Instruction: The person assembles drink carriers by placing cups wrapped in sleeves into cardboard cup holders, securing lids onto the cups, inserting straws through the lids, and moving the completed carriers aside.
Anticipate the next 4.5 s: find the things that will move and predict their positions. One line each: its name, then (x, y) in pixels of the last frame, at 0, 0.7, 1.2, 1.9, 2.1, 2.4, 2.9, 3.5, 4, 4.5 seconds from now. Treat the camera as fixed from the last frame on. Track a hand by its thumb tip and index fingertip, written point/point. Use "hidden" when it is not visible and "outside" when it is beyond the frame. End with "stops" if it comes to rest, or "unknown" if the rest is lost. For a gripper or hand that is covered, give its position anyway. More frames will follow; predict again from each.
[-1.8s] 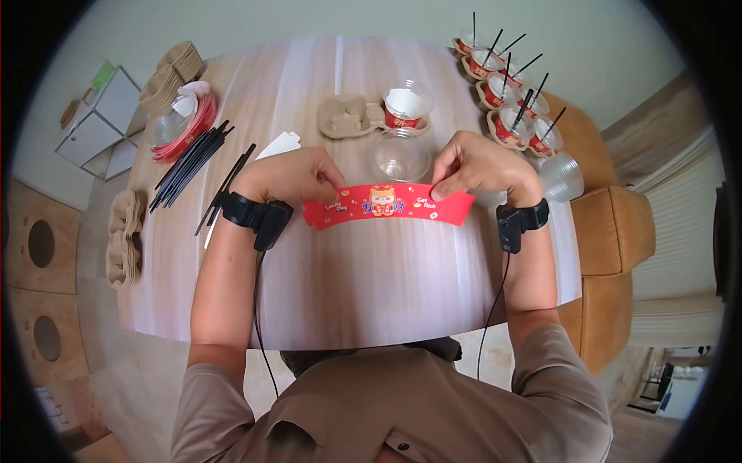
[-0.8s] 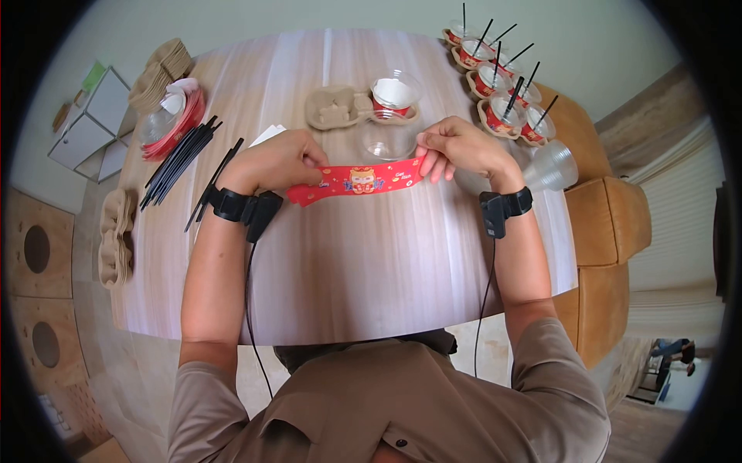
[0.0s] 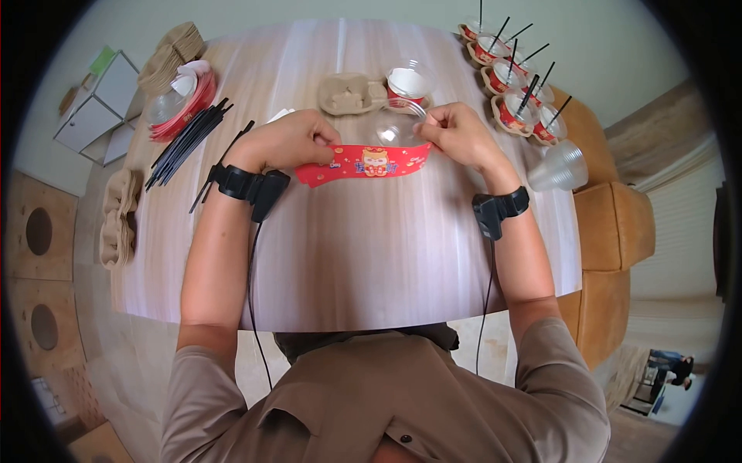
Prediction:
red printed cup sleeve: (373, 162) (379, 163) (370, 170) (363, 161) (372, 166) (381, 158) (379, 137) (378, 148) (382, 159) (382, 176)
clear plastic cup: (398, 124) (401, 125) (399, 137) (398, 149) (403, 146) (411, 129) (414, 120) (410, 118) (408, 126) (402, 148)
left hand: (324, 159)/(332, 162) (329, 159)/(336, 162) (331, 159)/(331, 157) (338, 131)/(336, 123) (338, 145)/(335, 138) (334, 143)/(330, 138) (332, 138)/(320, 135) (337, 150)/(318, 153) (334, 158)/(316, 156) (337, 156)/(330, 154)
right hand: (419, 130)/(437, 144) (423, 133)/(438, 146) (418, 137)/(436, 149) (416, 147)/(420, 142) (416, 140)/(421, 142) (429, 128)/(439, 141) (444, 117)/(448, 131) (438, 122)/(437, 140) (429, 134)/(436, 139) (419, 150)/(416, 143)

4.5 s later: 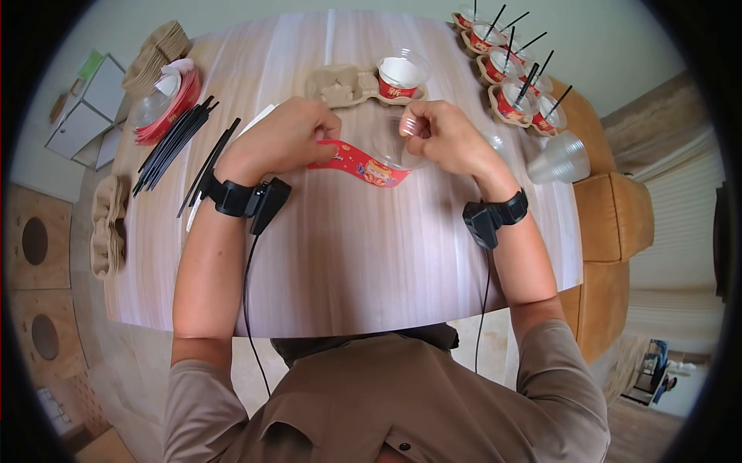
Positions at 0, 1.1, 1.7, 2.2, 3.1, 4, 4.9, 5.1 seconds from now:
red printed cup sleeve: (374, 171) (365, 187) (365, 189) (369, 181) (375, 173) (368, 135) (363, 141) (358, 142)
clear plastic cup: (394, 141) (372, 174) (373, 172) (372, 164) (377, 161) (370, 113) (365, 120) (355, 121)
cardboard two-cup carrier: (363, 86) (363, 86) (363, 86) (363, 86) (363, 85) (400, 144) (395, 146) (388, 144)
clear cup with red sleeve: (400, 74) (400, 74) (400, 74) (400, 74) (401, 75) (431, 140) (427, 141) (429, 125)
left hand: (326, 152)/(319, 150) (363, 148)/(358, 145) (367, 147)/(373, 151) (379, 133)/(367, 166) (316, 92)/(305, 76) (348, 142)/(358, 114) (341, 138)/(352, 110) (313, 121)/(324, 108)
right hand: (413, 143)/(410, 136) (385, 156)/(374, 146) (390, 153)/(385, 145) (390, 144)/(390, 139) (389, 147)/(395, 146) (382, 101)/(390, 98) (375, 101)/(383, 101) (404, 68)/(408, 68)

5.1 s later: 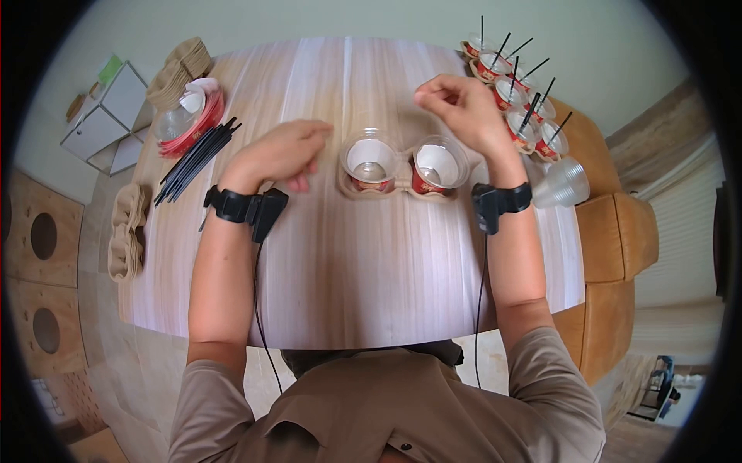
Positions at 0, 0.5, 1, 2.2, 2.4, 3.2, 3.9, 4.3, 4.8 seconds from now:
clear plastic lid: hidden hidden (490, 178) (484, 176) (485, 176) (482, 178) (401, 130) (399, 138) (398, 139)
left hand: (333, 149)/(342, 137) (403, 174)/(400, 136) (388, 164)/(383, 128) (383, 161)/(378, 126) (381, 161)/(377, 124) (381, 160)/(375, 125) (379, 120)/(389, 123) (378, 126)/(384, 136) (378, 124)/(385, 135)
right hand: (416, 102)/(420, 101) (473, 168)/(477, 137) (485, 211)/(487, 159) (475, 194)/(485, 149) (477, 189)/(485, 150) (483, 174)/(490, 167) (428, 118)/(419, 118) (422, 132)/(417, 137) (419, 135)/(416, 141)

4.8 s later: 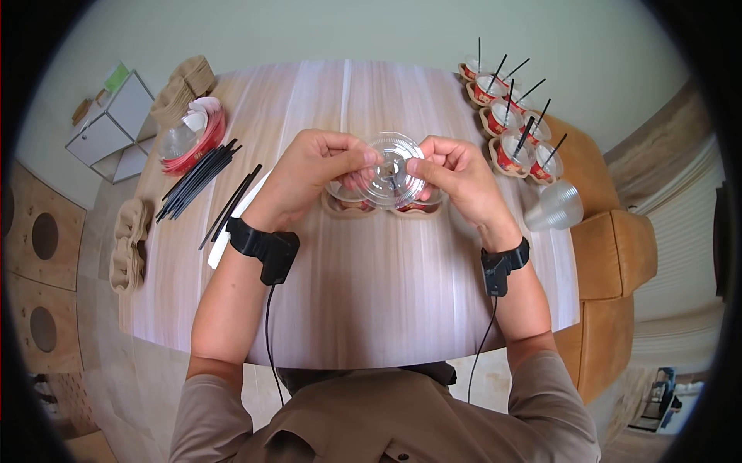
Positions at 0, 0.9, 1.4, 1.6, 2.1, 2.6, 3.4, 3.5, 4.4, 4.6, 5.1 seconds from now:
clear plastic lid: (390, 169) (404, 191) (382, 178) stops
left hand: (370, 154)/(378, 165) (386, 197)/(395, 198) (373, 158)/(378, 178) (372, 153)/(375, 176) (371, 154)/(374, 177) (370, 144)/(380, 175) (370, 145)/(381, 174) (370, 145)/(381, 174) (369, 138)/(380, 169) (369, 140)/(381, 169) (369, 144)/(380, 170)
right hand: (411, 164)/(408, 170) (405, 162)/(403, 161) (401, 181)/(395, 156) (397, 185)/(393, 159) (399, 184)/(395, 161) (402, 181)/(406, 164) (402, 181)/(405, 168) stops

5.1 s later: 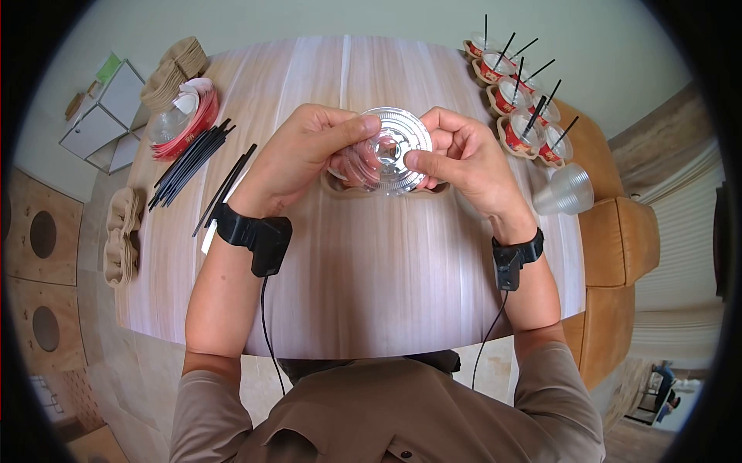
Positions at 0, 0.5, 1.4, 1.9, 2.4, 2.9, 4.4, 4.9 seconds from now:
clear plastic lid: (390, 149) (435, 141) (426, 156) stops
clear plastic lid: hidden (483, 191) (483, 191) (483, 191) (483, 191) (483, 189) (399, 132) (404, 119)
left hand: (372, 117)/(384, 147) (397, 156)/(399, 112) (402, 175)/(405, 142) (407, 174)/(409, 143) (380, 177)/(392, 128) (380, 178)/(386, 128) (373, 123)/(383, 122) (383, 134)/(391, 119)
right hand: (406, 156)/(408, 146) (458, 129)/(452, 126) (441, 140)/(439, 148) (438, 161)/(437, 149) (477, 192)/(486, 156) (475, 199)/(479, 163) (423, 125)/(419, 125) (414, 132)/(412, 129)

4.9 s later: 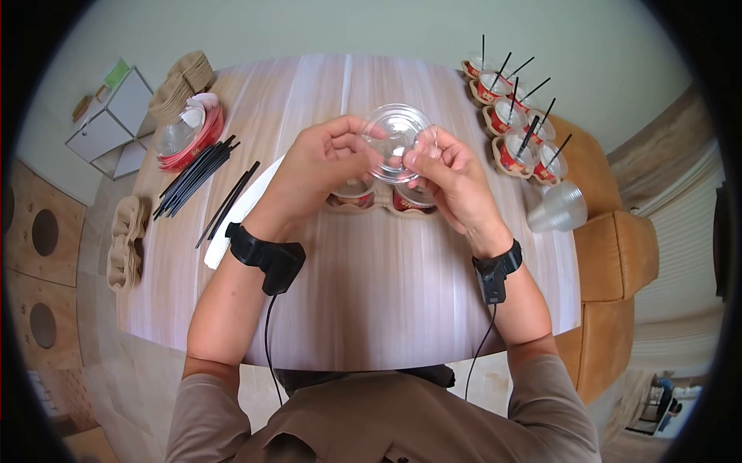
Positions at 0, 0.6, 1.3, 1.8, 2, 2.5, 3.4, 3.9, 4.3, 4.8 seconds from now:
clear plastic lid: (398, 142) (393, 157) (391, 162) (390, 161) (382, 168) (382, 168) (380, 165) (357, 163) (352, 170) (353, 169)
left hand: (378, 157)/(386, 142) (371, 162)/(385, 160) (370, 162)/(383, 169) (375, 165)/(383, 169) (379, 170)/(383, 169) (381, 170)/(378, 173) (360, 159)/(367, 162) (329, 158)/(339, 147) (325, 167)/(328, 156) (329, 161)/(339, 156)
right hand: (408, 155)/(406, 151) (415, 151)/(405, 149) (413, 152)/(402, 151) (411, 155)/(402, 152) (403, 163)/(395, 159) (403, 164)/(394, 161) (406, 154)/(401, 150) (382, 149)/(383, 150) (374, 152)/(382, 150) (383, 148)/(385, 153)

